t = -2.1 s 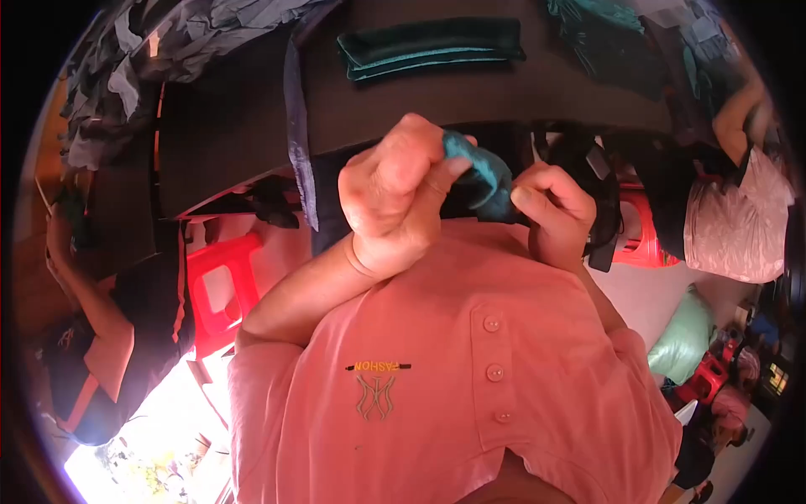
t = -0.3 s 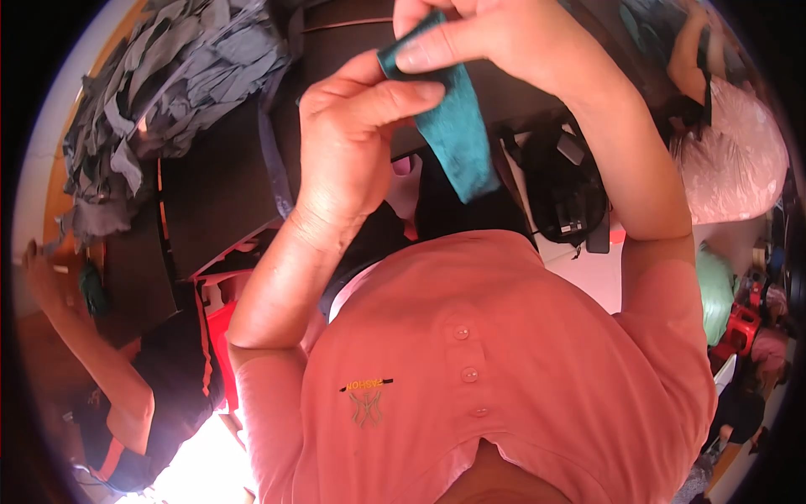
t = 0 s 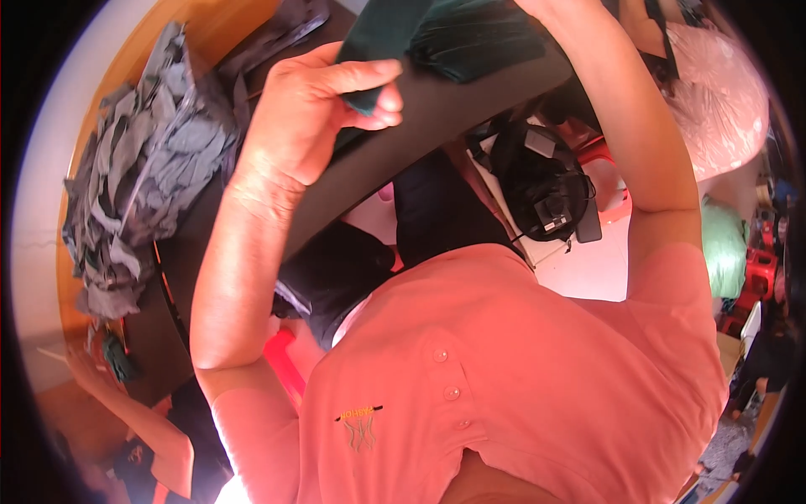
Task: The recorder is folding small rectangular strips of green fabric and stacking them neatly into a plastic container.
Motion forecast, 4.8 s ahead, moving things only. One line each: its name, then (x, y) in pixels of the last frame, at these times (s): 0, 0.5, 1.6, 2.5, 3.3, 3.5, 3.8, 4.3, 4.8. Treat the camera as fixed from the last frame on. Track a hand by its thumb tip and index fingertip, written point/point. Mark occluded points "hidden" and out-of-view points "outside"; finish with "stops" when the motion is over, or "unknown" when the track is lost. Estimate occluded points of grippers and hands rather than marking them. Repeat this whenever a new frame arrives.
green velvet strip: (384, 31) (461, 5) (458, 15) (408, 1) (399, 85) (414, 86) (370, 65) (445, 86) (455, 91)
green velvet strip: hidden hidden hidden (445, 0) (440, 91) (455, 76) (457, 59) (462, 97) (485, 105)
left hand: (385, 63)/(392, 67) (415, 12)/(411, 25) (411, 28)/(403, 36) outside (374, 25)/(361, 11) (382, 38)/(373, 21) (357, 31)/(344, 22) (418, 34)/(400, 15) (423, 46)/(409, 35)
right hand: outside outside (505, 25)/(505, 9) outside (453, 29)/outside (465, 17)/outside (465, 6)/outside (458, 7)/outside (490, 34)/(460, 4)

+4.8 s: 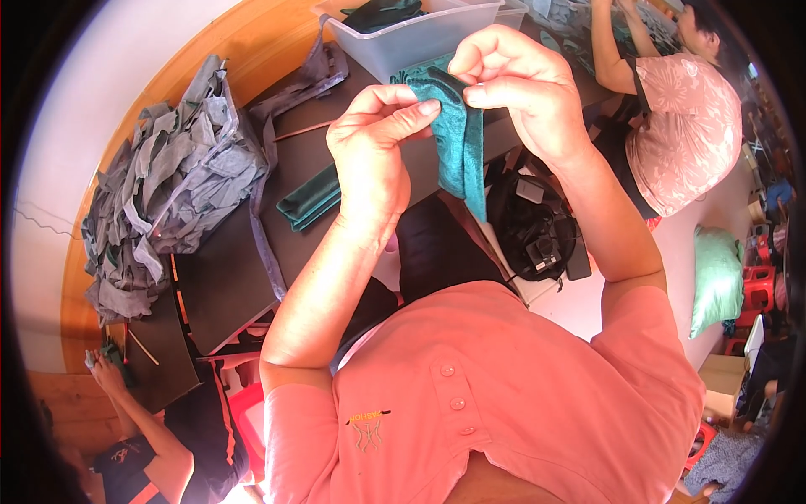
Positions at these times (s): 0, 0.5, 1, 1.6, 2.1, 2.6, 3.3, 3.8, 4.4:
green velvet strip: (451, 139) (444, 149) (464, 154) (468, 94) (347, 100) (334, 164) (334, 172) hidden hidden
green velvet strip: (474, 149) (467, 145) (476, 155) (476, 98) (350, 106) (337, 169) (336, 176) hidden hidden
stack of green velvet strips: (315, 197) (315, 197) (315, 197) (315, 197) (315, 197) (315, 197) (315, 197) (312, 178) (315, 177)
left hand: (428, 104)/(418, 95) (438, 111)/(428, 101) (456, 123)/(444, 108) (439, 128)/(454, 131) (290, 121)/(293, 120) (281, 183)/(281, 181) (291, 201)/(286, 197) (296, 211)/(307, 195) (301, 233)/(301, 219)
right hand: (476, 94)/(455, 71) (478, 98)/(461, 75) (462, 111)/(459, 97) (473, 0)/(478, 0) (417, 47)/(421, 36) (381, 132)/(376, 122) (378, 147)/(373, 137) (378, 159)/(357, 161) (401, 168)/(393, 160)

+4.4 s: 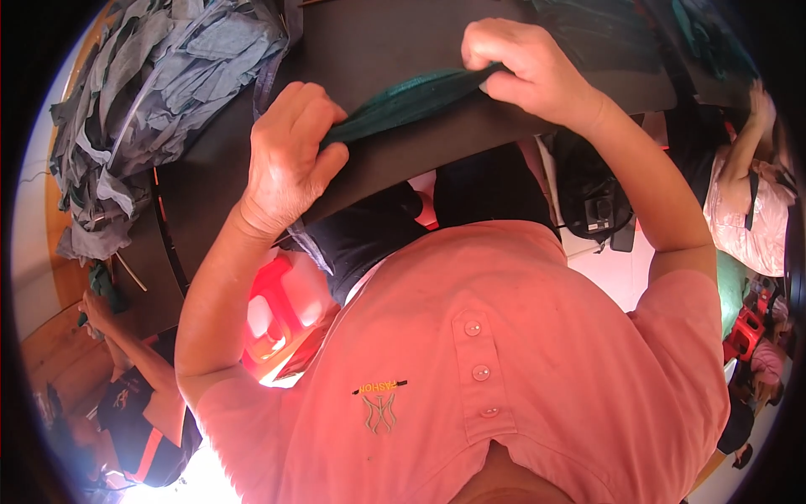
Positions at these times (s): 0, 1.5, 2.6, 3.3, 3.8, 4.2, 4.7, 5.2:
stack of green velvet strips: (405, 102) (278, 351) (244, 197) (237, 144) (223, 156) (175, 221) (163, 248) (225, 159)
left hand: (328, 141)/(331, 122) (390, 99)/(401, 71) (232, 113)/(226, 99) (220, 117)/(212, 116) (195, 129)/(194, 124) (252, 117)/(207, 76) (207, 138)/(222, 111) (209, 111)/(216, 111)
right hand: (492, 76)/(487, 63) outside (358, 61)/(353, 45) (308, 62)/(317, 47) (270, 64)/(280, 57) (235, 75)/(239, 67) (186, 75)/(178, 67) (291, 53)/(290, 44)

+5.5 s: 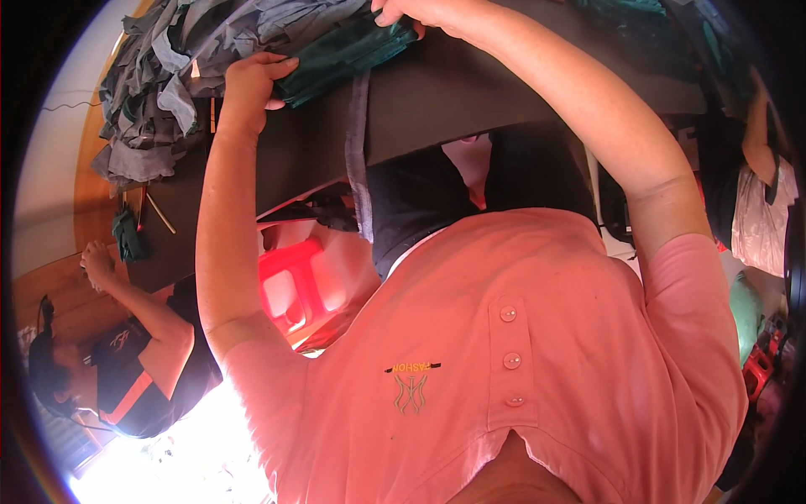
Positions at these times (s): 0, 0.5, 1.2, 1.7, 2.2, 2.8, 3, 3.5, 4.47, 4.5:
stack of green velvet strips: (344, 58) (345, 67) (358, 54) (364, 51) (366, 55) stops
left hand: (296, 59)/(291, 61) (291, 80)/(283, 77) (334, 56)/(333, 46) (356, 51)/(349, 43) (355, 45)/(351, 41) (357, 44)/(352, 40) (357, 43)/(352, 39) (357, 42)/(351, 38) (362, 50)/(354, 43) (364, 51)/(357, 44)
right hand: (375, 24)/(377, 15) (378, 32)/(381, 16) (371, 12)/(382, 14) (404, 15)/(392, 14) (389, 34)/(385, 27) (390, 29)/(384, 25) (387, 29)/(386, 26) (387, 35)/(389, 31) (394, 34)/(390, 25) (392, 32)/(389, 22)

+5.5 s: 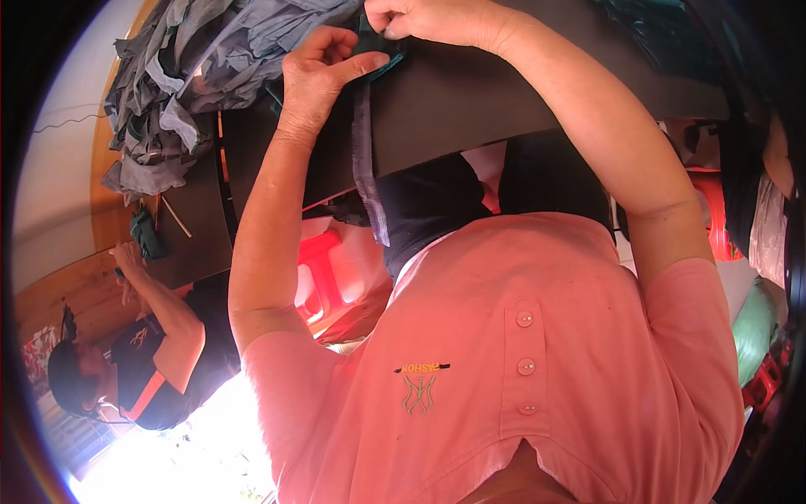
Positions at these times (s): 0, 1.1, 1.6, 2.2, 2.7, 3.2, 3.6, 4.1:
stack of green velvet strips: (375, 48) (368, 61) (353, 49) (375, 45) (376, 55) stops
left hand: (377, 59)/(358, 48) (367, 48)/(354, 42) (364, 63)/(352, 50) (374, 57)/(358, 47) (366, 49)/(359, 45) (361, 48)/(356, 46) unknown
right hand: (387, 31)/(384, 27) (401, 56)/(398, 46) (368, 41)/(375, 34) (407, 39)/(394, 34) (415, 44)/(405, 37) (413, 55)/(399, 50) (409, 40)/(401, 35) (390, 27)/(389, 15)

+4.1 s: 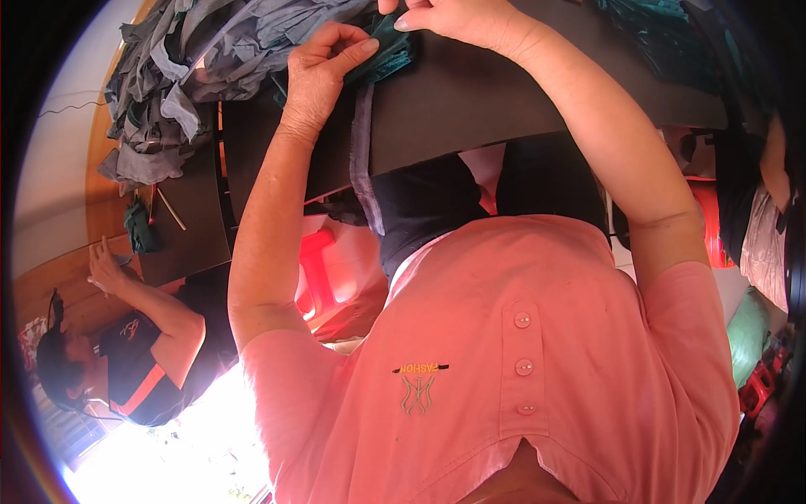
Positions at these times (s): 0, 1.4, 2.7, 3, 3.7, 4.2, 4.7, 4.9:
stack of green velvet strips: (383, 53) (381, 55) (381, 56) (379, 55) (358, 64) (348, 74) (349, 66) (340, 41)
left hand: (372, 45)/(369, 43) (374, 40)/(368, 37) (372, 42)/(366, 38) (368, 38)/(366, 36) (321, 63)/(314, 63) (325, 116)/(308, 86) (306, 111)/(315, 80) (295, 89)/(303, 60)
right hand: (402, 23)/(402, 12) (414, 44)/(409, 40) (413, 40)/(402, 34) (415, 42)/(409, 37) (405, 64)/(410, 51) (418, 59)/(417, 42) (407, 46)/(397, 38) (402, 19)/(379, 12)

